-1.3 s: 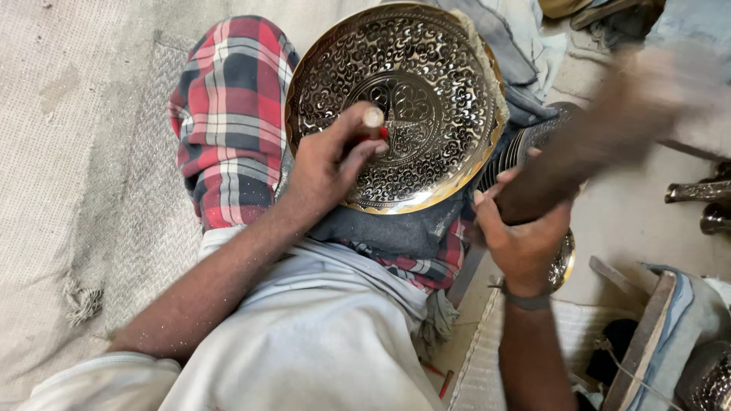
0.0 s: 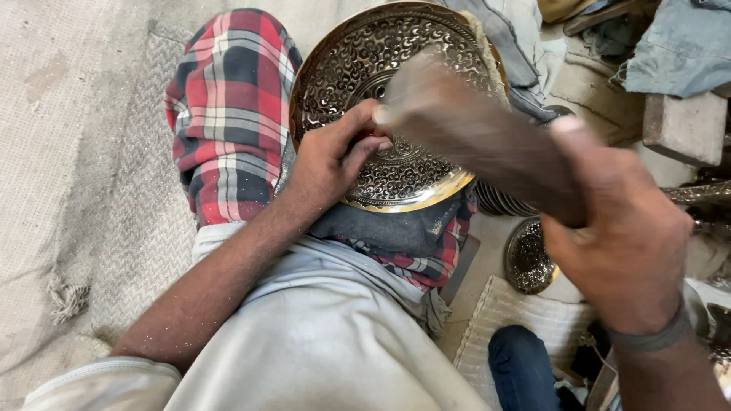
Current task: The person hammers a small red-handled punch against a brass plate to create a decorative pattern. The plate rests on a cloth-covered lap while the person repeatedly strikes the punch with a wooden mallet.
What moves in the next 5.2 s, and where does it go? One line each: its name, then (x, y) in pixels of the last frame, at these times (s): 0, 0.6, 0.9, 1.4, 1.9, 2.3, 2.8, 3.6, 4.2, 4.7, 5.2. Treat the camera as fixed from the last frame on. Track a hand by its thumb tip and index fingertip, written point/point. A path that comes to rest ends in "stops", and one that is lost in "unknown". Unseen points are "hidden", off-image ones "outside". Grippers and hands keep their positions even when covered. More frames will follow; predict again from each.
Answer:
wooden mallet: (520, 160) (494, 230) (525, 259) (560, 251) (501, 227) (513, 229) (477, 226) (606, 104) (535, 126) (546, 108) (540, 144)
small red-handled punch: (380, 123) (440, 167) (437, 177) (434, 171) (436, 175) (433, 176) (429, 179) (395, 95) (387, 91) (383, 96) (388, 104)
left hand: (384, 144)/(384, 105) (416, 175)/(462, 161) (412, 180)/(458, 178) (414, 181)/(460, 168) (415, 182)/(462, 173) (412, 181)/(457, 177) (412, 179)/(454, 178) (391, 119)/(392, 67) (391, 120)/(384, 68) (390, 126)/(385, 77) (391, 128)/(389, 80)
right hand: (542, 192)/(559, 119) (457, 249)/(486, 234) (479, 251)/(512, 240) (486, 250)/(524, 240) (478, 254)/(510, 237) (478, 251)/(508, 235) (473, 249)/(500, 238) (544, 161)/(592, 96) (556, 161)/(569, 71) (560, 178)/(561, 89) (572, 187)/(561, 104)

